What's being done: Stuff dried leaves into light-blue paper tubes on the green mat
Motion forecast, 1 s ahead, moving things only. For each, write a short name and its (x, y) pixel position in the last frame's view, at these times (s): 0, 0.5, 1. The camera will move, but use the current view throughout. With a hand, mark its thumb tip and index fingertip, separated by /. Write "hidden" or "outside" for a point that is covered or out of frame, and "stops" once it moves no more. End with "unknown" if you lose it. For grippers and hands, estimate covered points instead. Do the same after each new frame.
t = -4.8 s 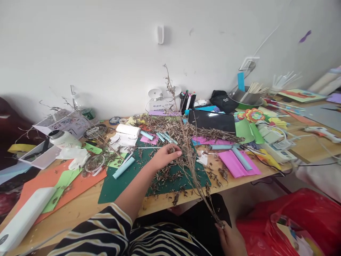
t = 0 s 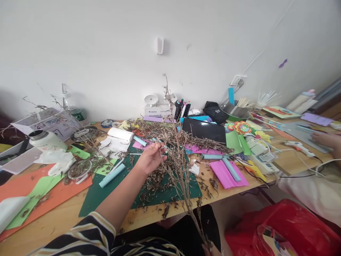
long dried branch: (180, 167) (173, 166) (169, 165)
left hand: (161, 145)/(160, 147) (164, 164)/(163, 167) (160, 167)/(159, 175)

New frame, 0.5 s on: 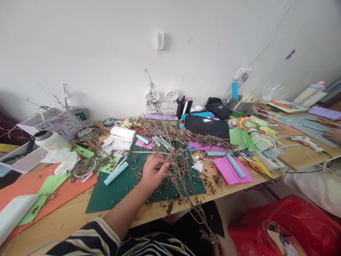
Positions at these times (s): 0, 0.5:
left hand: (166, 162)/(165, 164) (162, 165)/(162, 173)

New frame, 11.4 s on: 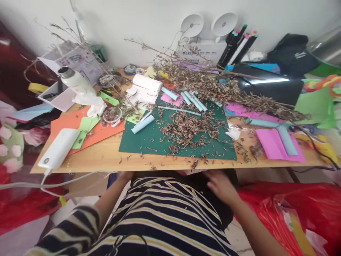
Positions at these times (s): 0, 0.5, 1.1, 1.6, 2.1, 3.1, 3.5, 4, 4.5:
light-blue paper tube: (143, 124) (143, 124) (143, 124) (143, 124) (143, 124) (145, 125) (155, 142) (153, 143) (157, 137)
pile of dried leaf bits: (188, 129) (188, 129) (188, 129) (198, 124) (203, 126) (187, 127) stops
left hand: (142, 164)/(142, 162) (161, 182)/(164, 169) (172, 163)/(174, 144) (188, 136)/(187, 120) (199, 133)/(197, 117) (150, 127)/(149, 122) (159, 148)/(161, 141) (148, 135)/(147, 128) (149, 126)/(151, 126)
right hand: (210, 182)/(206, 174) (198, 190)/(193, 180) (190, 153)/(191, 149) (207, 138)/(216, 124) (198, 143)/(209, 131) (201, 145)/(206, 133) (192, 142)/(194, 129) (175, 164)/(173, 148) (196, 162)/(197, 148)

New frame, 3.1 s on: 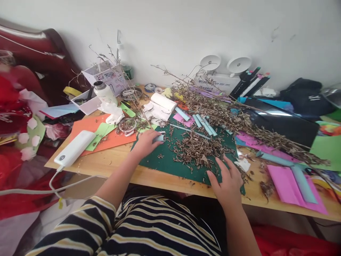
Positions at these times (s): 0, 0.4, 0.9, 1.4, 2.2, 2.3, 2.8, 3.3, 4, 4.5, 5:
light-blue paper tube: (157, 139) (165, 159) (164, 160) (167, 153) (184, 168) (182, 169) (172, 164) (172, 165) (173, 167) (171, 167) (173, 167)
pinch of dried leaves: hidden hidden hidden hidden hidden hidden hidden hidden hidden (202, 142) (175, 160)
left hand: (162, 142)/(161, 137) (168, 166)/(171, 158) (161, 151)/(160, 144) (161, 141)/(163, 142) (175, 156)/(178, 154) (171, 162)/(174, 154) (179, 166)/(178, 167) (183, 170)/(176, 168) (172, 171)/(179, 171) (178, 170)/(178, 168) (176, 170)/(183, 164)
right hand: (210, 170)/(216, 158) (201, 166)/(204, 153) (181, 184)/(181, 167) (202, 188)/(206, 173) (181, 170)/(180, 163) (179, 170)/(179, 165) (178, 166)/(178, 162) (195, 144)/(192, 140) (196, 142)/(194, 142) (200, 140)/(199, 139) (179, 161)/(177, 161)

